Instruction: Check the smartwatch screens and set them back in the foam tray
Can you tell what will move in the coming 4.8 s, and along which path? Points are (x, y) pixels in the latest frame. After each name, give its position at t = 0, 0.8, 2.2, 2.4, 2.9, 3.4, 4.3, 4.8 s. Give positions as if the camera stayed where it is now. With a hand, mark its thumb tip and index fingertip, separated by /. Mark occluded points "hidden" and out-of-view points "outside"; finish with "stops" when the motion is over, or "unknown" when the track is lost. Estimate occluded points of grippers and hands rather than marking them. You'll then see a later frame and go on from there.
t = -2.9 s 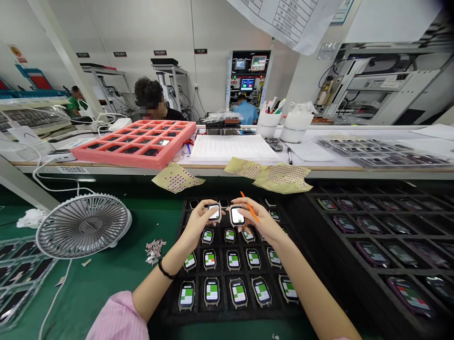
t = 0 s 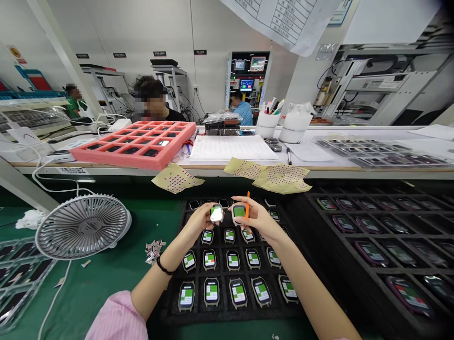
smartwatch with pale metal case: (216, 213) (227, 225) (227, 229) (224, 225) (223, 228) (223, 228) (226, 231) (227, 230)
smartwatch with pale metal case: (239, 212) (232, 225) (234, 226) (231, 223) (231, 226) stops
orange stick tool: (248, 208) (237, 214) (242, 222) (255, 210) (292, 235) (291, 241) (289, 252) (247, 217)
left hand: (216, 203)/(220, 207) (225, 233)/(231, 217) (231, 233)/(236, 217) (229, 230)/(231, 212) (231, 234)/(231, 214) (232, 236)/(231, 215) (233, 236)/(234, 216) (232, 233)/(234, 216)
right hand: (235, 219)/(232, 199) (227, 214)/(223, 206) (227, 234)/(222, 216) (244, 221)/(236, 203) (286, 227)/(257, 232) unknown

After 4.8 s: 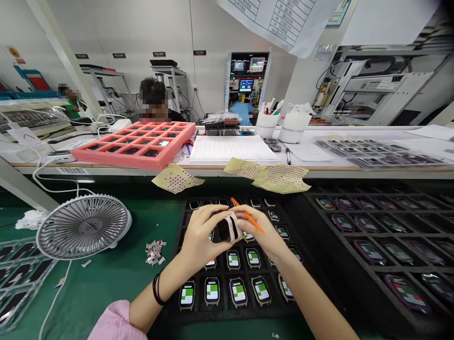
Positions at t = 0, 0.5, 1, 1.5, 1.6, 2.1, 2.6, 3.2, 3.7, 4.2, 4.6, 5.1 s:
smartwatch with pale metal case: (228, 230) (239, 233) (219, 230) (228, 231) (226, 227) hidden hidden (194, 218) (194, 218) (194, 218) hidden hidden
smartwatch with pale metal case: (235, 227) (228, 239) (240, 232) (236, 232) (234, 228) (208, 220) stops
orange stick tool: (248, 216) (254, 223) (256, 223) (247, 224) (241, 221) (266, 213) (281, 208) (281, 207) (271, 206) (263, 205) (253, 203) (252, 203)
smartwatch with pale metal case: (258, 217) (258, 217) (258, 217) (258, 217) (258, 217) (258, 217) (258, 217) (260, 216) (258, 206) (229, 206) (217, 204) (223, 205)
smartwatch with pale metal case: (273, 215) (273, 215) (273, 215) (273, 215) (273, 215) (273, 215) (274, 215) (274, 216) (272, 213) (251, 209) (238, 204) (239, 205)
left hand: (233, 232)/(235, 215) (239, 243)/(236, 219) (224, 236)/(216, 217) (229, 237)/(236, 219) (223, 232)/(232, 215) (208, 223)/(212, 210) (204, 222)/(207, 211) (257, 224)/(254, 212) (257, 212)/(254, 206) (231, 209)/(229, 202) (223, 211)/(220, 197) (226, 218)/(223, 200)
right hand: (235, 220)/(232, 215) (250, 224)/(228, 235) (253, 224)/(225, 227) (236, 221)/(221, 225) (230, 216)/(220, 222) (246, 204)/(238, 203) (269, 210)/(269, 206) (268, 209)/(270, 204) (266, 205)/(266, 203) (249, 203)/(246, 199) (236, 211)/(234, 194) (235, 214)/(235, 197)

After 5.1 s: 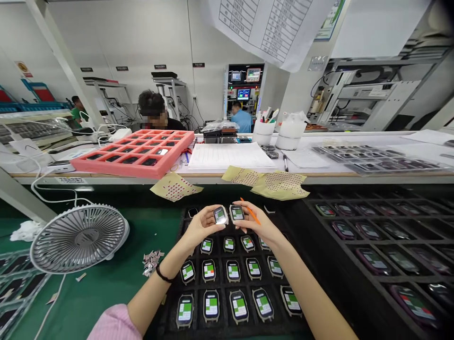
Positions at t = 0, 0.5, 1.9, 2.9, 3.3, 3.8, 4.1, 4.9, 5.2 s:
smartwatch with pale metal case: (221, 215) (216, 214) (215, 218) (200, 219) (209, 213) (209, 213) (209, 213) (211, 215) (209, 219)
left hand: (225, 227)/(222, 208) (222, 221)/(218, 208) (219, 214)/(220, 209) (203, 235)/(204, 202) (214, 220)/(212, 200) (213, 215)/(213, 201) (211, 211)/(212, 200) (217, 219)/(215, 204) (213, 213)/(215, 208)
right hand: (234, 223)/(234, 205) (235, 217)/(233, 206) (234, 215)/(231, 210) (236, 215)/(233, 210) (237, 213)/(234, 209) (237, 218)/(233, 210) (234, 223)/(232, 209) (232, 224)/(231, 209) (234, 217)/(232, 212)

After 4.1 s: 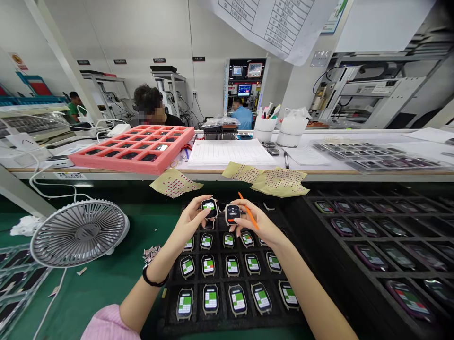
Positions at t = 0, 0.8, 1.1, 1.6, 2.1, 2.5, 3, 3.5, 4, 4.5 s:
smartwatch with pale metal case: (209, 209) (211, 211) (210, 215) (212, 217) (214, 213) (212, 216) (212, 218) (217, 215) (212, 222) (214, 217)
left hand: (211, 207)/(212, 196) (216, 215)/(215, 200) (213, 209)/(215, 204) (215, 210)/(218, 207) (213, 209)/(218, 201) (213, 208)/(216, 203) (213, 207)/(218, 207) (219, 217)/(219, 202) (217, 211)/(219, 211) (221, 219)/(220, 206)
right hand: (234, 219)/(232, 205) (232, 220)/(231, 205) (234, 213)/(232, 208) (234, 212)/(233, 208) (237, 207)/(233, 208) (233, 217)/(229, 206) (232, 222)/(229, 207) (238, 207)/(236, 206) (234, 215)/(233, 207) (233, 220)/(233, 206)

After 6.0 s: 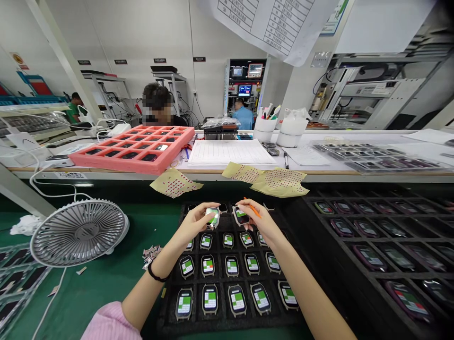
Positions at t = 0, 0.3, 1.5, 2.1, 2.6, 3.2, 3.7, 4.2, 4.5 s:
orange stick tool: (253, 209) (253, 209) (239, 221) (246, 227) (244, 227) (272, 232) (274, 242) (275, 246) (274, 247)
smartwatch with pale metal case: (212, 217) (211, 218) (221, 226) (223, 231) (222, 231) (217, 226) (219, 228) stops
smartwatch with pale metal case: (241, 215) (241, 215) (227, 224) (230, 229) (230, 229) (224, 224) (226, 226) stops
left hand: (217, 211)/(220, 206) (218, 212)/(220, 206) (221, 230)/(227, 214) (229, 236)/(234, 219) (229, 234)/(233, 218) (226, 231)/(225, 212) (226, 231)/(227, 214) (229, 235)/(230, 216) (229, 234)/(230, 215)
right hand: (239, 205)/(237, 207) (239, 205)/(237, 208) (223, 225)/(219, 211) (227, 234)/(221, 222) (224, 232)/(218, 217) (276, 215)/(244, 233) (274, 225)/(241, 239) (273, 228)/(241, 243) (271, 229)/(240, 243)

